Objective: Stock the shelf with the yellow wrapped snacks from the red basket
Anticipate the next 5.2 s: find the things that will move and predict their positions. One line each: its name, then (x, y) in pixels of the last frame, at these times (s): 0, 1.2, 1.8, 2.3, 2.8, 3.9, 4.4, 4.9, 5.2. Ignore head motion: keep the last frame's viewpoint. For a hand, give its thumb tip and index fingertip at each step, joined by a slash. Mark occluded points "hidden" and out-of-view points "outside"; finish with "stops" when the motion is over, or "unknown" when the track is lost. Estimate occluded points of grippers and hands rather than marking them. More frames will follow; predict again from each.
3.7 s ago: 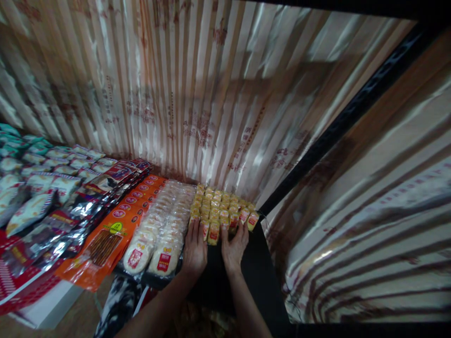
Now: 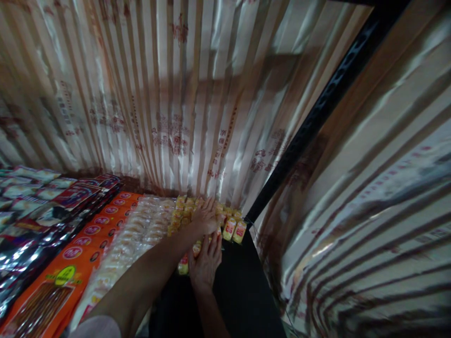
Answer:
left hand: (220, 215)/(217, 204) (227, 219)/(219, 207) (227, 218)/(218, 207) (224, 213)/(220, 208) (222, 218)/(221, 211) (224, 217)/(223, 209) (202, 211)/(205, 207) (207, 218)/(207, 212) (207, 214)/(206, 207)
right hand: (190, 245)/(206, 234) (195, 251)/(204, 238) (204, 248)/(208, 238) (211, 247)/(215, 235) stops

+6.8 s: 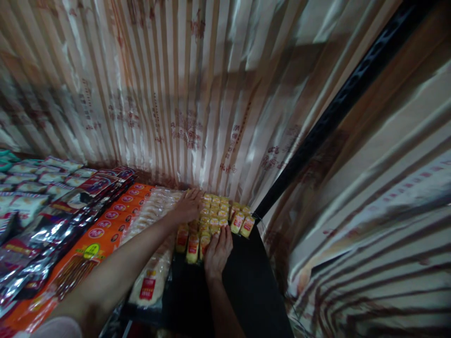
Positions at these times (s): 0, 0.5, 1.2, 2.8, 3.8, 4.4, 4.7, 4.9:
left hand: (203, 204)/(203, 194) (199, 217)/(199, 207) (200, 217)/(199, 204) unknown
right hand: (218, 236)/(222, 225) (217, 236)/(222, 225) (217, 236)/(222, 226) (218, 252)/(215, 244) stops

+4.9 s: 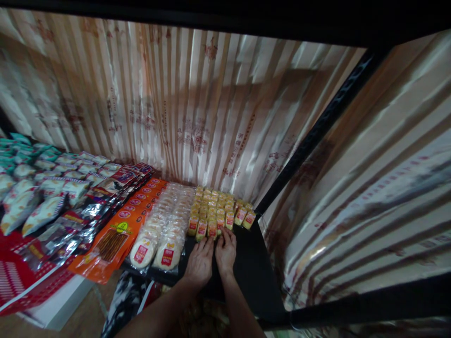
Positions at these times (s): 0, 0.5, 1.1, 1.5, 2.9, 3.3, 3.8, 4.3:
left hand: (208, 259)/(214, 242) (206, 257)/(210, 242) (206, 257)/(209, 240) (207, 258)/(214, 241) (208, 257)/(213, 243) (209, 264)/(219, 259) (174, 337)/(183, 337) outside
right hand: (223, 238)/(220, 229) (219, 234)/(218, 233) (219, 233)/(220, 230) (219, 234)/(222, 229) (224, 234)/(223, 229) (219, 302)/(215, 293) outside/(196, 324) (200, 312)/(194, 304)

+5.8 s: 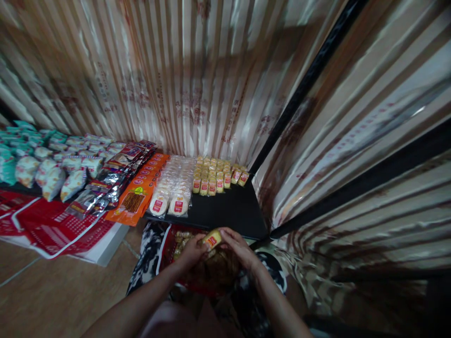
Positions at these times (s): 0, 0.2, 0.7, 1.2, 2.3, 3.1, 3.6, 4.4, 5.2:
yellow wrapped snack: (212, 240) (216, 238) (224, 225) (221, 216) (234, 185) (230, 186) stops
left hand: (209, 245)/(209, 240) (214, 239)/(213, 237) (220, 220)/(215, 215) (221, 211)/(224, 205) (234, 196)/(233, 189) (230, 196)/(230, 191) (227, 205)/(232, 200) stops
right hand: (221, 231)/(216, 233) (223, 229)/(220, 232) (232, 224)/(229, 223) (225, 223)/(223, 214) (236, 190)/(235, 186) (237, 188)/(238, 185) unknown

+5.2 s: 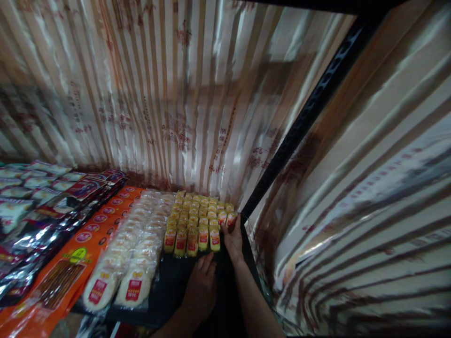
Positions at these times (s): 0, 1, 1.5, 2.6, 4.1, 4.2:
right hand: (224, 223)/(237, 214) (221, 223)/(234, 212) (228, 226)/(239, 216) outside outside outside/(204, 334)

